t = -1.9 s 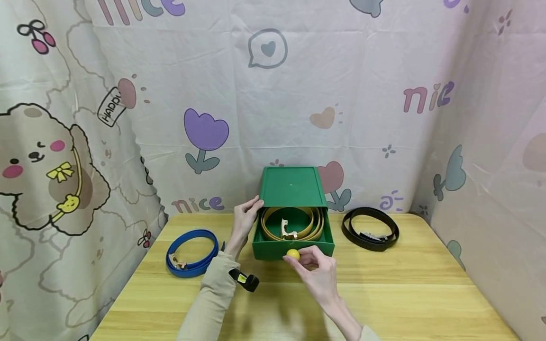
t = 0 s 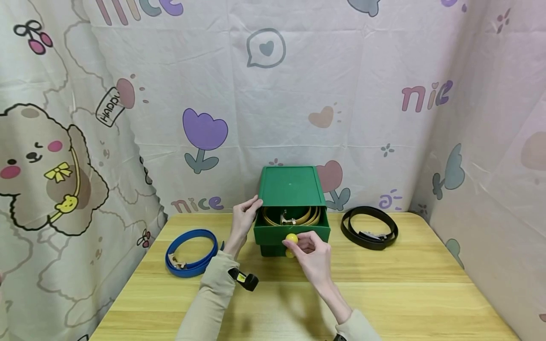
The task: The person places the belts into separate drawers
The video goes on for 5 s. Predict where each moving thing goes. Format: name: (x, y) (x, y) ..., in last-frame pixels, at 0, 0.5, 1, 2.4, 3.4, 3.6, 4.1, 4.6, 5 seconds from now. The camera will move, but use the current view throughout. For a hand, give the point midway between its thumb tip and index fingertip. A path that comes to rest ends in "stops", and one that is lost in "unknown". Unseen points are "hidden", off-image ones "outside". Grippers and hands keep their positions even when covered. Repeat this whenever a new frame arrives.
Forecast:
green drawer with yellow knob: (292, 232) (292, 228) (292, 225) (292, 220) stops
right hand: (284, 245) (285, 240) (285, 235) (284, 227) (284, 224) stops

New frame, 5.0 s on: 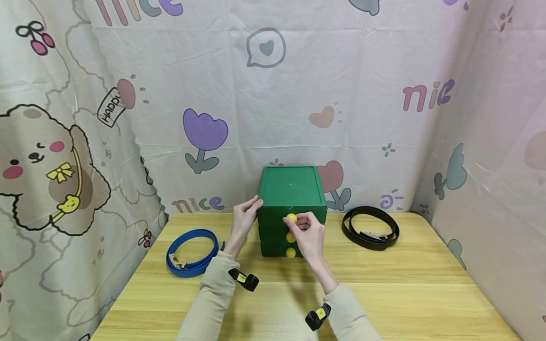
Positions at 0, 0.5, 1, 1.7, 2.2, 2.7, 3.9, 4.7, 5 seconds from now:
right hand: (284, 221) (285, 221) (284, 220) (285, 224) (288, 235) (286, 241) stops

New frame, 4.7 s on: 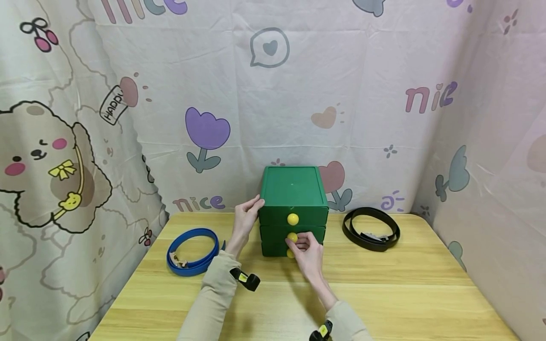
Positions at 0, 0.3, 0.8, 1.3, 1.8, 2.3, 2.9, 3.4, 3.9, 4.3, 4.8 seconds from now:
green drawer with yellow knob: (292, 234) (292, 235) (292, 236) (293, 238) (293, 239) (293, 240) (293, 242) (293, 243) stops
right hand: (285, 242) (285, 242) (286, 244) (286, 246) (286, 249) (286, 250) (287, 254) (287, 258) (286, 260) (286, 263) (288, 266)

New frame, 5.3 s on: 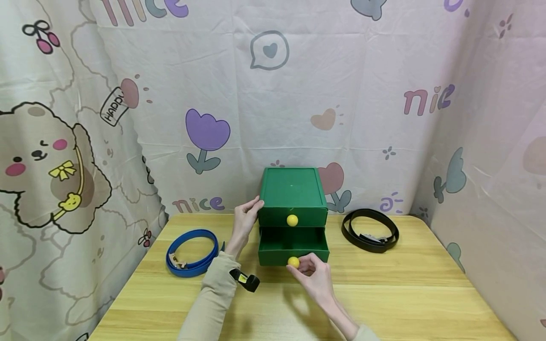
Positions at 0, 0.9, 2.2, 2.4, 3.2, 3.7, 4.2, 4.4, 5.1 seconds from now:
right hand: (287, 270) (287, 275) (287, 282) (287, 284) (287, 287) stops

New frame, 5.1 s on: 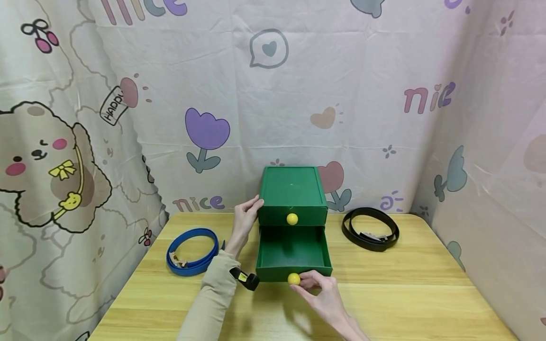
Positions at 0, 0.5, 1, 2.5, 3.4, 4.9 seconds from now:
right hand: (290, 288) (289, 289) (306, 281) (364, 243) (364, 242) (368, 251)

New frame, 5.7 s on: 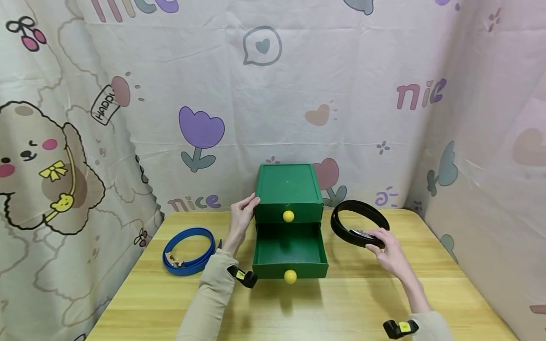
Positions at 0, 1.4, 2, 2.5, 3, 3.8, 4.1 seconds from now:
coiled black belt: (360, 224) (351, 242) (321, 251) (304, 252) (294, 249) (290, 244) (290, 244)
right hand: (363, 242) (365, 264) (334, 268) (314, 265) (303, 261) (296, 254) (295, 254)

